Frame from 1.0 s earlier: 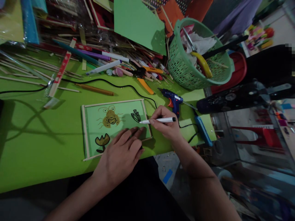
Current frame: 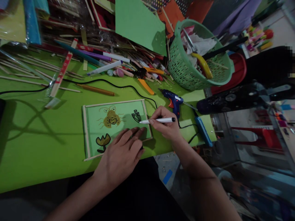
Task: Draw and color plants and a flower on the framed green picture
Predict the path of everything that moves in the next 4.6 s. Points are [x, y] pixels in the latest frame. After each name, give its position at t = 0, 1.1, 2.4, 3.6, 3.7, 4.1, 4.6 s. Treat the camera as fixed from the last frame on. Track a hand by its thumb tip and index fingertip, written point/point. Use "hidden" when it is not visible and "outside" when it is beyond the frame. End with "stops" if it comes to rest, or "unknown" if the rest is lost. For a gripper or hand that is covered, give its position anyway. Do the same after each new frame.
white marker with black end: [158, 121] [153, 120] [150, 120] [157, 121] [157, 120] [158, 119] [162, 118]
right hand: [148, 121]/[152, 122] [143, 120]/[147, 121] [140, 123]/[144, 122] [147, 121]/[152, 122] [147, 121]/[153, 122] [148, 119]/[155, 120] [152, 116]/[157, 119]

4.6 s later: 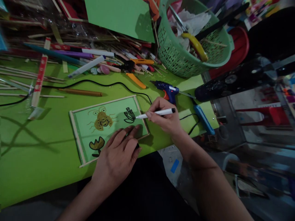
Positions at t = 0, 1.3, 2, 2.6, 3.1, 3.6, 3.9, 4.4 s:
white marker with black end: [155, 114] [154, 120] [154, 119] [155, 118] [155, 119] [156, 119] [158, 118] [154, 120]
left hand: [137, 144]/[136, 147] [138, 144]/[136, 147] [138, 143]/[136, 146] [137, 143]/[136, 146] [137, 143]/[136, 146] [136, 144]/[138, 144] [137, 145]/[138, 147] [138, 144]/[141, 142]
right hand: [143, 113]/[151, 115] [144, 120]/[148, 122] [145, 118]/[148, 120] [146, 116]/[151, 118] [146, 116]/[150, 119] [147, 118]/[148, 120] [149, 118]/[149, 118] [146, 118]/[150, 121]

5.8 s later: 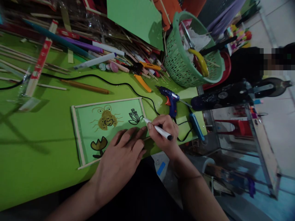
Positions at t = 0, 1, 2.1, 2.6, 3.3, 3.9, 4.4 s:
white marker with black end: [158, 128] [157, 131] [162, 128] [175, 122] [175, 118] [174, 89] [173, 94]
wood-framed green picture: [112, 130] [112, 130] [112, 130] [112, 130] [112, 130] [121, 112] [123, 115]
left hand: [141, 146]/[142, 145] [140, 146]/[143, 143] [140, 146]/[142, 144] [127, 147]/[133, 144] [111, 96]/[110, 97] [120, 75]/[123, 75] [114, 82]/[112, 83]
right hand: [149, 125]/[153, 127] [148, 129]/[151, 131] [153, 126]/[157, 126] [168, 120]/[167, 118] [169, 117]/[164, 113] [162, 88]/[162, 78] [155, 97]/[162, 85]

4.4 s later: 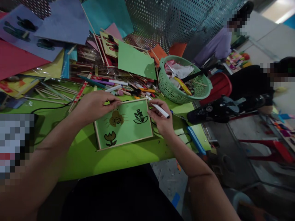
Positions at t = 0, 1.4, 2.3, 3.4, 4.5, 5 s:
white marker with black end: [159, 109] [160, 109] [159, 116] stops
wood-framed green picture: [124, 124] [119, 129] stops
left hand: [119, 103]/[119, 103] [117, 109]/[116, 108] [114, 109]/[112, 110] [117, 111]/[117, 109] [117, 108]/[117, 109] [119, 111]/[117, 109]
right hand: [146, 112]/[151, 103] [158, 109]/[154, 103] [155, 114]/[152, 115] [152, 120]/[151, 119] [155, 116]/[152, 116] [157, 114]/[152, 116]

